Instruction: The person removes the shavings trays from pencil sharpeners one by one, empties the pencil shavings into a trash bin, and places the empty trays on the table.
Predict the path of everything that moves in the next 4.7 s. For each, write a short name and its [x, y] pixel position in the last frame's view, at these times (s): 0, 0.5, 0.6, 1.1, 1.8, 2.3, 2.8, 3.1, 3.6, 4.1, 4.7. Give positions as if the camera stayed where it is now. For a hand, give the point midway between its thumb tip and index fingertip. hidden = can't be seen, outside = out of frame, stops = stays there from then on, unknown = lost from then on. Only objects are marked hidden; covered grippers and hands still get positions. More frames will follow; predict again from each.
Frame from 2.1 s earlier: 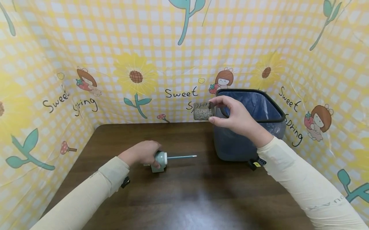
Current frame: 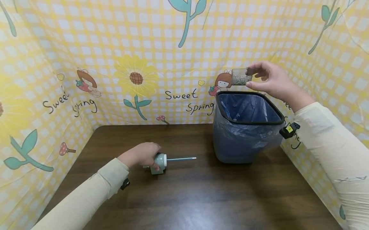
translucent gray shavings tray: [241, 77] [243, 74] [244, 73] [248, 72] [251, 72] [252, 74] [253, 74] [255, 73] [255, 73] [257, 72] [259, 71]
right hand: [240, 77] [242, 74] [242, 74] [247, 71] [248, 72] [249, 73] [250, 74] [252, 73] stops

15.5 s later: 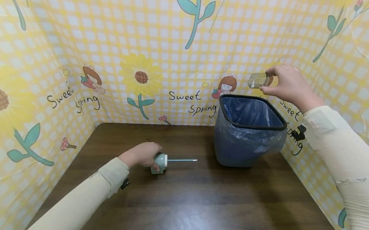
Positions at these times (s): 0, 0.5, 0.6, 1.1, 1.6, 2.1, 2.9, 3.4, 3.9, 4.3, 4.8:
translucent gray shavings tray: [258, 80] [255, 84] [254, 84] [249, 88] [245, 90] [239, 94] [231, 100] [228, 104] [222, 108] [219, 111] [215, 115]
right hand: [255, 83] [252, 84] [251, 85] [247, 89] [242, 92] [237, 96] [230, 102] [226, 105] [221, 110] [218, 111] [214, 116]

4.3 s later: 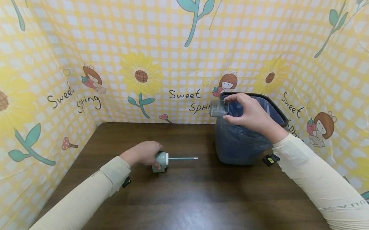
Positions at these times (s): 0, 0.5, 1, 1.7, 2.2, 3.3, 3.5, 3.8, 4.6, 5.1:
translucent gray shavings tray: [219, 109] [215, 113] [211, 117] [206, 123] [202, 128] [200, 139] [199, 141] [199, 142] [198, 151] [194, 157]
right hand: [219, 109] [214, 114] [210, 118] [205, 123] [201, 128] [199, 139] [198, 141] [198, 143] [196, 151] [193, 157]

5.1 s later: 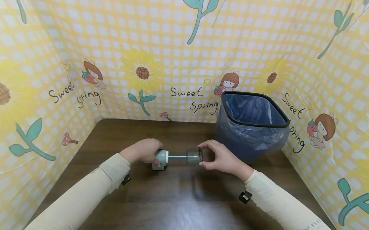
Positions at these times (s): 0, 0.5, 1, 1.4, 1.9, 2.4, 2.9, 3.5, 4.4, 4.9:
translucent gray shavings tray: [194, 155] [194, 161] [192, 166] [192, 168] [191, 170] [192, 173] [192, 176] [193, 178] stops
right hand: [193, 155] [192, 160] [190, 165] [191, 166] [190, 169] [190, 171] [191, 174] [191, 175] stops

